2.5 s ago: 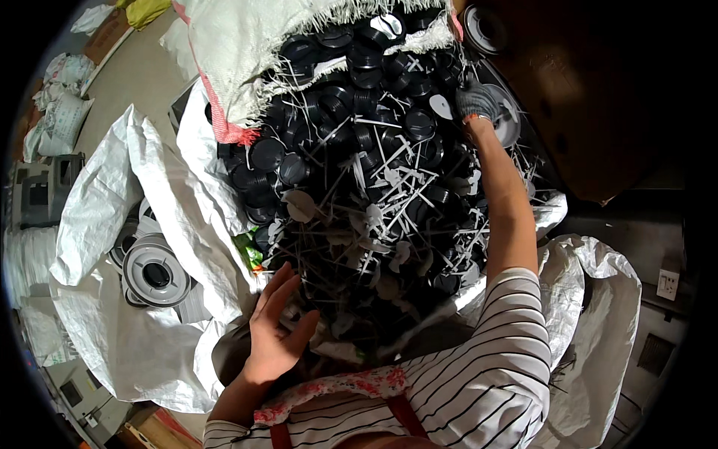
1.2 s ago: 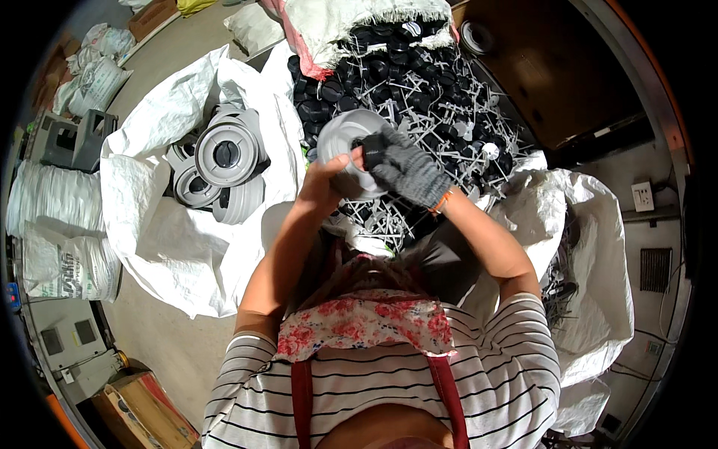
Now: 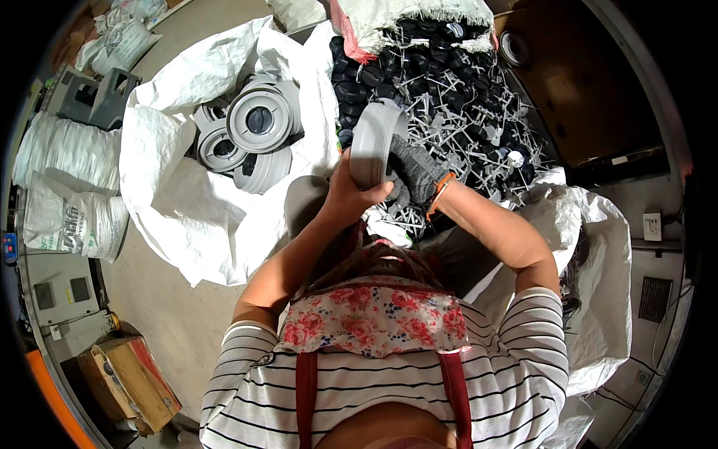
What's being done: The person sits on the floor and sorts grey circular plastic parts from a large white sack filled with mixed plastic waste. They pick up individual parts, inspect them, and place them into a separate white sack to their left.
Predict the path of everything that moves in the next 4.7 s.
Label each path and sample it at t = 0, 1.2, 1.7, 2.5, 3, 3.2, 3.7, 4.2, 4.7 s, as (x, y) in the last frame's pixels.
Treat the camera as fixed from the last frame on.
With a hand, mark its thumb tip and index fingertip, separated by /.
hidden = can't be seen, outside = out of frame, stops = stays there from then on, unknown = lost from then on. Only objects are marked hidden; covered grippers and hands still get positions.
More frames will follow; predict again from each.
grey circular plastic lid: (377, 146) (318, 177) (306, 179) (204, 146) (204, 146) hidden hidden hidden hidden
black round plastic cap: hidden (337, 176) (323, 174) (200, 147) (200, 147) hidden hidden hidden hidden
white woven sack of grey lids: (224, 157) (224, 157) (224, 157) (229, 157) (187, 163) (152, 172) (204, 133) (212, 134) (235, 127)
left hand: (385, 183)/(366, 155) (313, 173)/(326, 166) (297, 172)/(311, 162) (203, 145)/(164, 108) (85, 176)/(84, 185) (32, 138)/(32, 153) (106, 99)/(100, 117) (136, 111)/(121, 117) (397, 170)/(397, 150)
right hand: (384, 131)/(376, 166) (350, 192)/(336, 165) (328, 189)/(317, 180) (302, 125)/(345, 103) (245, 108)/(249, 104) (174, 58)/(183, 51) (318, 65)/(328, 48) (276, 177)/(286, 161) (398, 189)/(408, 191)

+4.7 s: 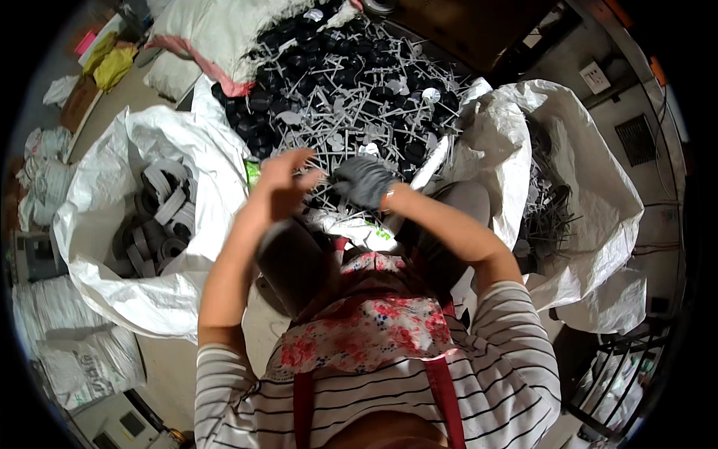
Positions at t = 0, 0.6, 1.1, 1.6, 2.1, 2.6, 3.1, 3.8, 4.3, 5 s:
grey plastic ring with open centre: hidden hidden hidden hidden hidden (328, 146) (343, 146) (315, 67) stops
bunch of grey plastic sprues: hidden hidden hidden (339, 120) (398, 75) hidden hidden hidden hidden hidden
bunch of grey plastic sprues: hidden hidden hidden hidden hidden hidden hidden (376, 117) (378, 91) hidden
left hand: (317, 172)/(310, 154) (388, 235)/(389, 228) (392, 235)/(390, 228) (391, 231)/(391, 223) (384, 227)/(389, 221) (391, 241)/(393, 237) (390, 240)/(395, 233) (391, 244)/(396, 227) (391, 233)/(394, 226) (392, 258)/(392, 255)
right hand: (336, 187)/(348, 183) (360, 150)/(333, 118) (332, 140)/(315, 114) (339, 131)/(334, 116) (395, 57)/(388, 60) (592, 171)/(602, 161) (361, 146)/(370, 138) (396, 136)/(380, 115) (385, 98)/(381, 87) (589, 196)/(599, 178)

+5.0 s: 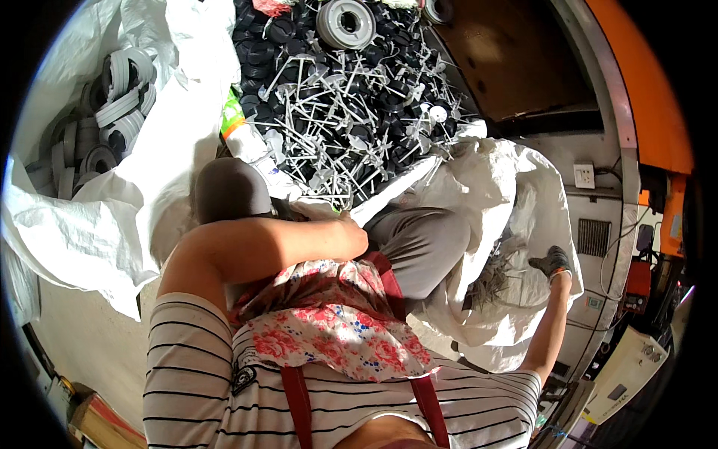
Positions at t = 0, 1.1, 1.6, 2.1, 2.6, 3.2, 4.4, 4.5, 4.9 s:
bunch of grey plastic sprues: hidden (298, 128) (312, 118) (345, 90) (444, 83) hidden hidden hidden hidden
bunch of grey plastic sprues: hidden hidden hidden hidden hidden hidden (421, 100) (419, 95) (523, 157)
left hand: (343, 252)/(342, 249) (341, 242)/(341, 225) (347, 240)/(349, 230) (347, 237)/(348, 225) (341, 235)/(341, 230) (331, 263)/(333, 260) (340, 243)/(340, 241) (340, 243)/(340, 240) (336, 257)/(338, 253)
right hand: (535, 253)/(548, 242) (343, 86)/(337, 70) (316, 143)/(307, 108) (341, 109)/(348, 89) (429, 93)/(429, 78) (514, 207)/(525, 195) (422, 103)/(423, 93) (425, 98)/(426, 87) (521, 160)/(519, 149)

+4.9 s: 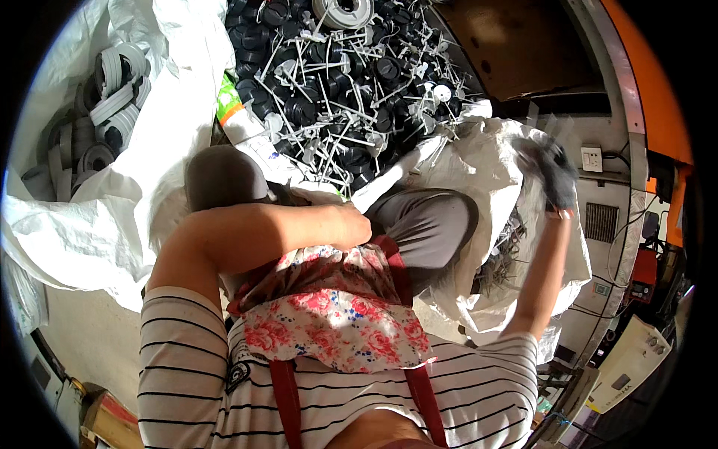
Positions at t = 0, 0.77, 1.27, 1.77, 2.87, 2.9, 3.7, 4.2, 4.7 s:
bunch of grey plastic sprues: hidden (308, 145) (387, 105) hidden hidden hidden hidden hidden hidden
bunch of grey plastic sprues: hidden hidden hidden hidden (385, 112) (389, 108) (513, 87) hidden hidden
left hand: (345, 243)/(347, 239) (352, 240)/(347, 236) (350, 239)/(349, 238) (352, 240)/(350, 234) (351, 232)/(352, 227) (350, 232)/(351, 228) (342, 221)/(344, 215) (351, 224)/(352, 222) (348, 212)/(354, 204)
right hand: (536, 148)/(534, 135) (314, 164)/(286, 150) (376, 100)/(387, 100) (551, 195)/(555, 187) (381, 106)/(389, 99) (388, 101)/(395, 94) (518, 92)/(513, 84) (563, 214)/(573, 212) (434, 139)/(445, 114)

